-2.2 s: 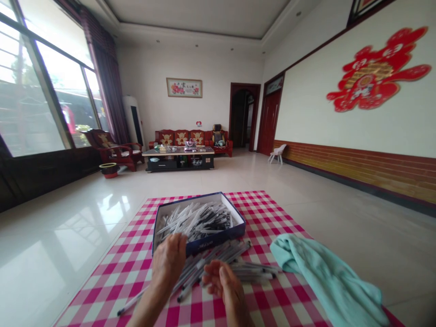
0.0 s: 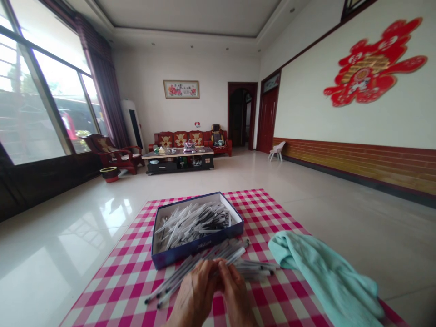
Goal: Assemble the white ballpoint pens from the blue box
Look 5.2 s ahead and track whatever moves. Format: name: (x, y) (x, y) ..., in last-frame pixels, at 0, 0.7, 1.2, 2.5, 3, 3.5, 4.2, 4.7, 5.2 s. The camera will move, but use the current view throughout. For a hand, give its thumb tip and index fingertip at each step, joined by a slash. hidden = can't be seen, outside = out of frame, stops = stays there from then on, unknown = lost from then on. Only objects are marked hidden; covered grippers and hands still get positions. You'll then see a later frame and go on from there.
thin black ink refill: hidden hidden hidden hidden hidden hidden (211, 267) (207, 231) (212, 235)
left hand: (214, 275)/(219, 275) (209, 273)/(213, 270) (207, 269)/(209, 282) (209, 272)/(211, 275) (206, 271)/(209, 270) (207, 269)/(210, 273) (205, 268)/(207, 279) (198, 238)/(201, 235) (203, 240)/(206, 240)
right hand: (221, 262)/(214, 265) (221, 262)/(218, 263) (218, 265)/(216, 264) (218, 264)/(217, 263) (219, 264)/(217, 263) (219, 264)/(217, 262) (224, 261)/(222, 260) stops

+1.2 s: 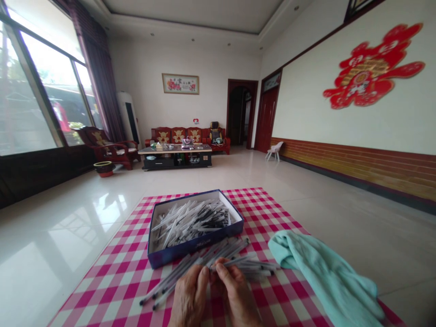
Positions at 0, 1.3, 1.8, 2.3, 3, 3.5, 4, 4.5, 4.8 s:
thin black ink refill: hidden hidden hidden hidden (211, 267) (207, 230) (212, 234) (216, 267) (213, 263)
left hand: (207, 269)/(209, 282) (209, 272)/(211, 275) (206, 271)/(209, 270) (207, 269)/(210, 273) (205, 268)/(207, 278) (198, 236)/(200, 233) (203, 239)/(206, 239) (213, 268)/(215, 274) (197, 261)/(197, 271)
right hand: (219, 265)/(216, 264) (219, 264)/(217, 263) (219, 263)/(217, 262) (219, 263)/(217, 262) (224, 261)/(223, 259) (224, 260)/(221, 260) (224, 259)/(221, 260) (224, 259)/(219, 260) (227, 257)/(225, 258)

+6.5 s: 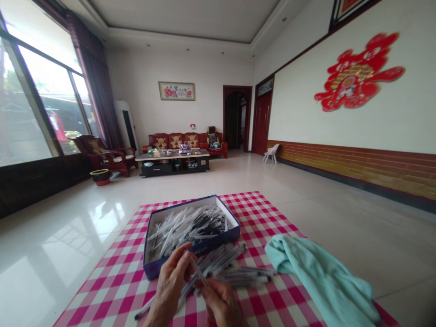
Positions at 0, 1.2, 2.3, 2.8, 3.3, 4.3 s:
white ballpoint pen: (200, 274) (223, 266) (223, 270) (223, 269) (223, 267) (227, 268)
left hand: (190, 251)/(191, 244) (207, 283)/(212, 289) (205, 281)/(208, 292) (206, 270)/(207, 299) (206, 282)/(210, 289) (210, 286)/(213, 301)

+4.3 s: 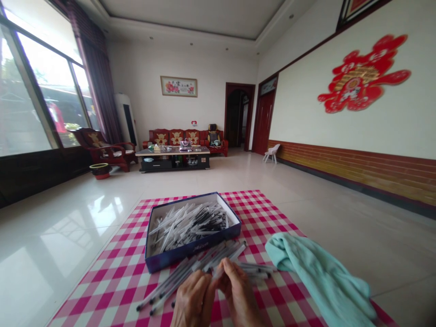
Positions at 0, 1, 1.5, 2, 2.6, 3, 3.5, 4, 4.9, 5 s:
white ballpoint pen: (228, 263) (233, 263) (244, 256) (224, 259) (165, 229) hidden hidden hidden hidden hidden
white ballpoint pen: hidden hidden hidden hidden hidden hidden (181, 276) (176, 280) (235, 263) (235, 262)
left hand: (212, 281)/(214, 295) (223, 289)/(227, 279) unknown
right hand: (226, 259)/(223, 272) (232, 264)/(221, 273) (244, 249)/(237, 257) unknown

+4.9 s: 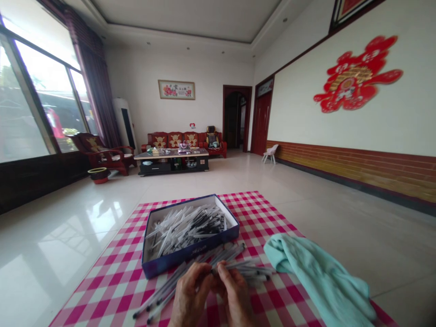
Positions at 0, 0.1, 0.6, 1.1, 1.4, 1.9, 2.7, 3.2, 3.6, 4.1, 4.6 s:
left hand: (212, 275)/(213, 274) (211, 274)/(212, 274) (206, 272)/(208, 285) (206, 272)/(210, 281) (204, 270)/(207, 285) (205, 270)/(206, 286) (206, 272)/(210, 278) (206, 273)/(210, 277) (205, 271)/(208, 282) (204, 272)/(205, 289) (205, 271)/(207, 278)

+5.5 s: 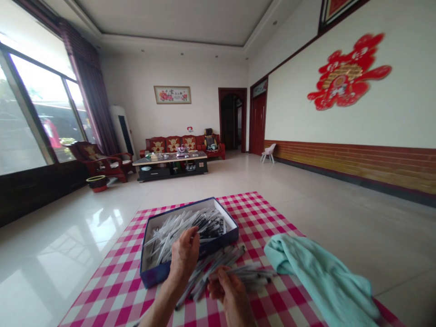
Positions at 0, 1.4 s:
thin black ink refill: (206, 227) (183, 229)
left hand: (198, 235)/(200, 230) (173, 233)/(173, 235)

